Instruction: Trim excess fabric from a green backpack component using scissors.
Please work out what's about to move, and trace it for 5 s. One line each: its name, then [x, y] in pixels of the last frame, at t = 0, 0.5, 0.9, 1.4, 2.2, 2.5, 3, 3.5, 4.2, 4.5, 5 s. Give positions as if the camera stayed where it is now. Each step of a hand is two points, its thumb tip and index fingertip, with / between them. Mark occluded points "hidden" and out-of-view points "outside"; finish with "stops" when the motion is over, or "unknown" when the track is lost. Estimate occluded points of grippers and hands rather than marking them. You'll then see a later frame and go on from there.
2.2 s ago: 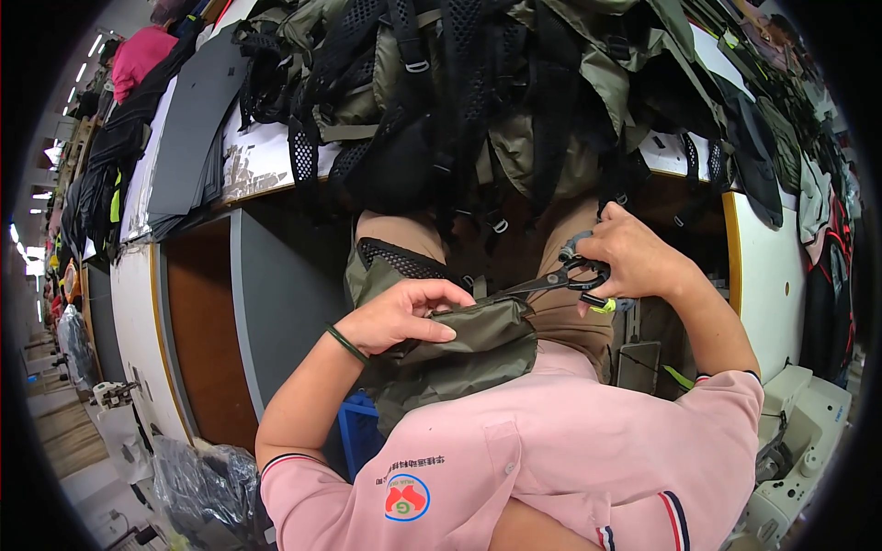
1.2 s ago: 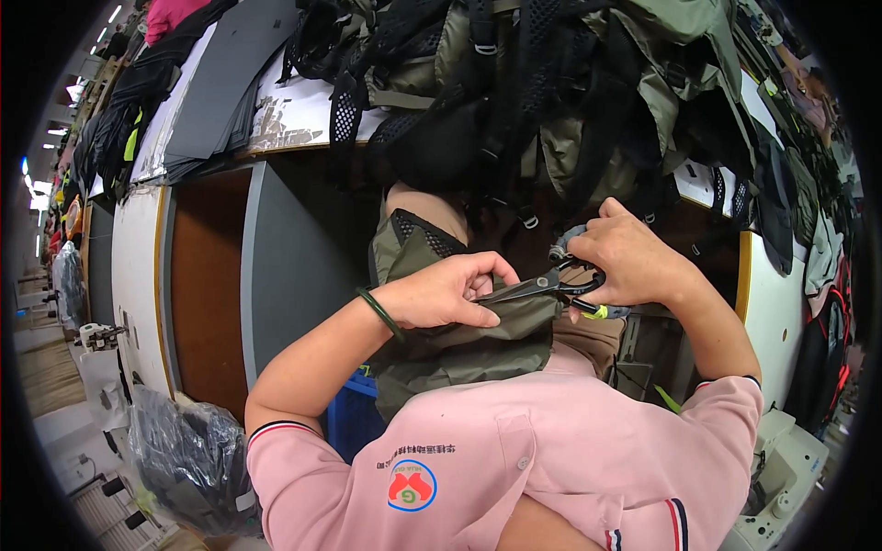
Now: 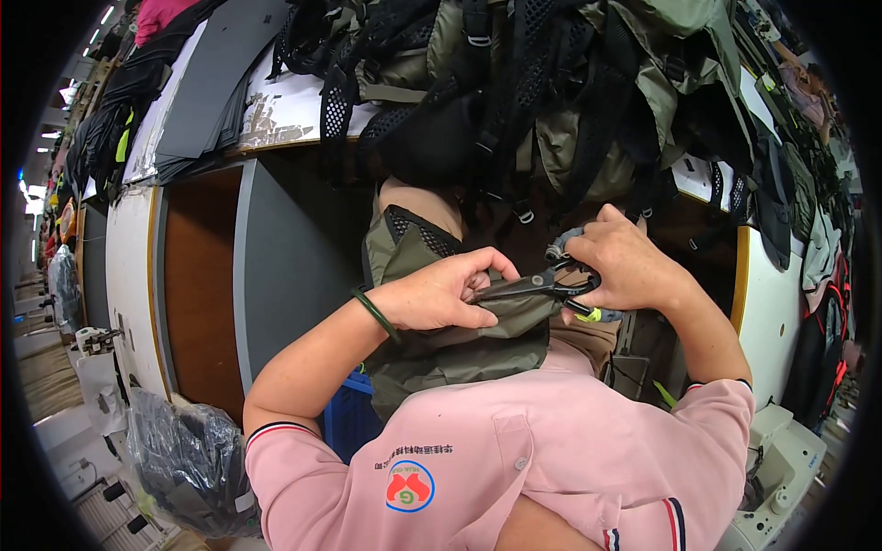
black-handled scissors: [540, 282] [554, 292] [555, 293] [548, 284] [563, 271] [565, 279] [568, 286] [556, 271] [523, 288] [526, 279] [518, 275]
olive green backpack component: [462, 342] [472, 308] [474, 321] [475, 321] [460, 308] [455, 308] [462, 316] [462, 327] [458, 334] stops
left hand: [496, 326]/[515, 285] [459, 308]/[450, 308] [458, 310]/[449, 316] [463, 311]/[454, 318] [417, 307]/[411, 296] [407, 315]/[408, 318] [422, 317]/[432, 311] [436, 324]/[450, 299] [444, 329]/[456, 305] [446, 326]/[458, 302] [452, 325]/[463, 299]
right hand: [570, 308]/[589, 266] [545, 327]/[554, 305] [577, 304]/[596, 270] [575, 284]/[593, 266] [554, 298]/[567, 278] [554, 308]/[566, 286] [559, 313]/[573, 293] [548, 304]/[568, 281] [550, 317]/[572, 278] [553, 306]/[576, 267] [561, 277]/[572, 252]

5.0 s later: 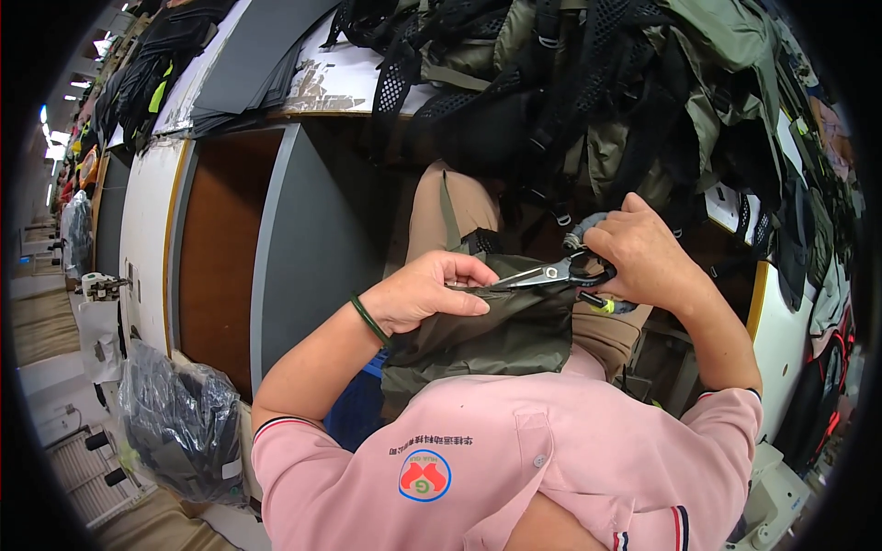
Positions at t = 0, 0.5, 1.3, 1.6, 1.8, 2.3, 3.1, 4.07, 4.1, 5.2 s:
black-handled scissors: [554, 273] [534, 252] [539, 224] [543, 236] [551, 266] [552, 275] [555, 274] [560, 252] [555, 261] [555, 240]
left hand: [485, 312]/[498, 288] [497, 310]/[508, 271] [467, 302]/[459, 281] [453, 282]/[433, 285] [449, 287]/[428, 296] [449, 293]/[428, 304] [447, 297]/[434, 306] [483, 313]/[484, 287] [484, 311]/[484, 285] [487, 304]/[471, 276]
right hand: [594, 280]/[609, 257] [517, 296]/[533, 264] [517, 283]/[529, 269] [517, 288]/[530, 274] [527, 295]/[548, 276] [583, 274]/[599, 254] [581, 275]/[596, 254] [553, 263]/[569, 244] [558, 271]/[572, 248] [541, 279]/[552, 260]

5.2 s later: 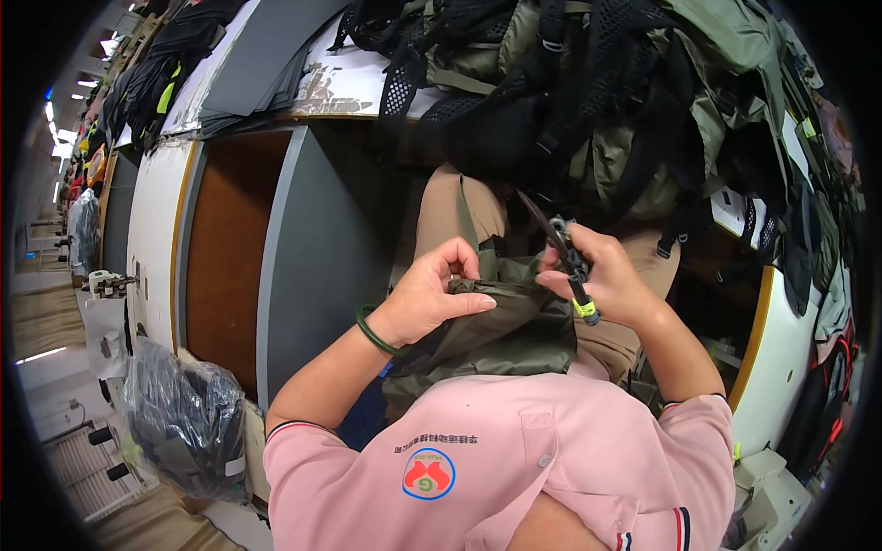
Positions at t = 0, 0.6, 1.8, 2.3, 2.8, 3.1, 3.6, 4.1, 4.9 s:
black-handled scissors: [561, 244] [531, 261] [563, 296] [582, 269] [532, 278] [531, 277] [567, 275] [560, 306] [566, 299]
left hand: [492, 307]/[476, 279] [476, 305]/[475, 299] [474, 308]/[479, 307] [464, 308]/[471, 312] [486, 314]/[484, 299] [485, 319]/[491, 315] [472, 329]/[484, 324] [474, 337]/[485, 331] [469, 338]/[483, 332]
right hand: [546, 282]/[558, 263] [528, 283]/[530, 267] [590, 300]/[605, 278] [594, 285]/[616, 271] [518, 309]/[527, 289] [511, 310]/[522, 286] [547, 314]/[569, 283] [585, 321]/[606, 292] [593, 316]/[614, 290]

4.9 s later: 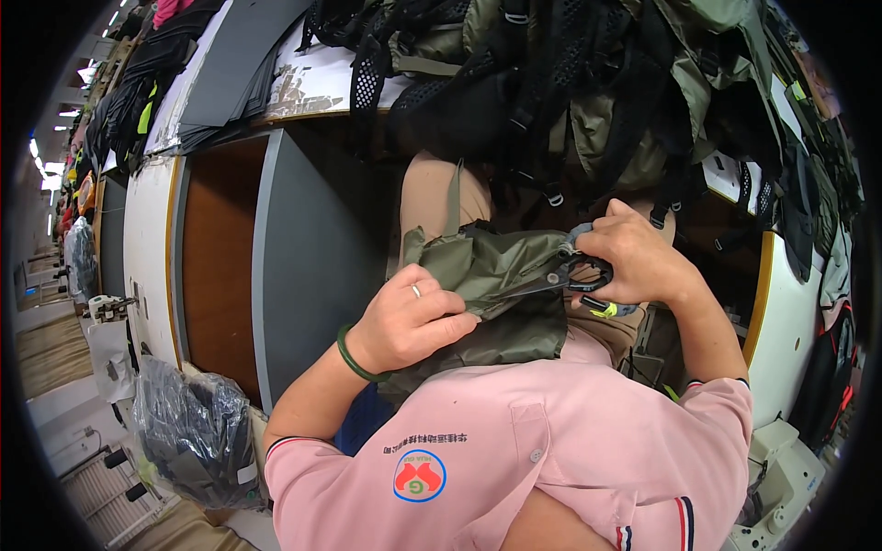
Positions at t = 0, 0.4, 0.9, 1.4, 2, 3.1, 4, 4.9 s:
black-handled scissors: [555, 278] [577, 242] [589, 222] [647, 200] hidden [480, 322] [548, 127] [726, 179]
olive green backpack component: [493, 309] [487, 302] [486, 309] [410, 321] hidden hidden hidden hidden
olive green backpack component: hidden hidden hidden hidden hidden [486, 189] [374, 231] [413, 188]
left hand: [456, 326]/[468, 320] [433, 324]/[443, 319] [472, 293]/[462, 257] [368, 413]/[374, 410] [383, 351]/[384, 347] [386, 178]/[406, 146] [305, 248]/[311, 241] [357, 103]/[358, 92]
right hand: [586, 294]/[605, 265] [569, 267]/[582, 244] [554, 275]/[566, 258] [613, 228]/[625, 214] outside [500, 325]/[484, 300] [499, 172]/[514, 155] [592, 172]/[630, 109]

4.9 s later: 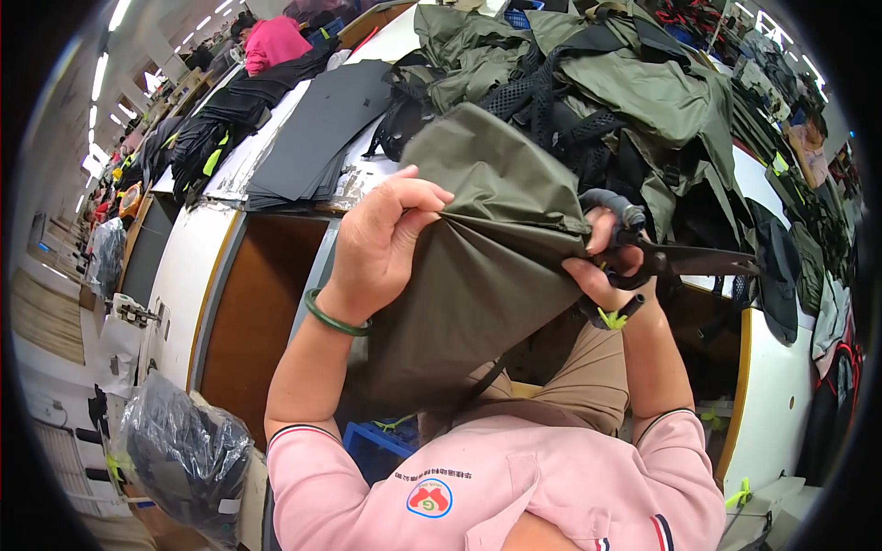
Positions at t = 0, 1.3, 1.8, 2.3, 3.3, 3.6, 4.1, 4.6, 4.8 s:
black-handled scissors: [653, 259] [603, 299] [581, 287] [581, 336] [564, 335] [582, 328] [605, 331] [569, 338] [582, 336]
olive green backpack component: [469, 262] [499, 334] [512, 351] [507, 345] [499, 364] [505, 363] [517, 346] [501, 366] [495, 362]
left hand: [433, 217]/[436, 211] [492, 285]/[488, 288] [517, 330]/[507, 318] [488, 338]/[485, 337] [519, 360]/[505, 340] [508, 354]/[502, 345] [493, 362]/[494, 361] [495, 346]/[493, 329] [469, 335]/[470, 321]
right hand: [565, 269]/[587, 226] [566, 315]/[579, 298] [559, 318]/[567, 303] [566, 359]/[576, 346] [594, 331]/[603, 319] [609, 331]/[619, 319] [628, 334]/[639, 323] [568, 353]/[574, 338] [576, 354]/[584, 338]

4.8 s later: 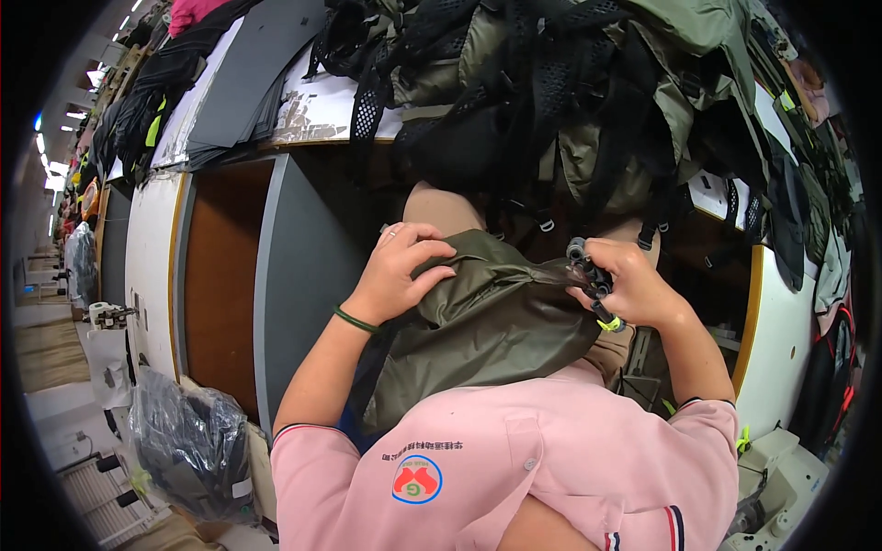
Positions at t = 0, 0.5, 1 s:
left hand: [448, 272]/[447, 257] [482, 317]/[482, 301] [444, 291]/[440, 291]

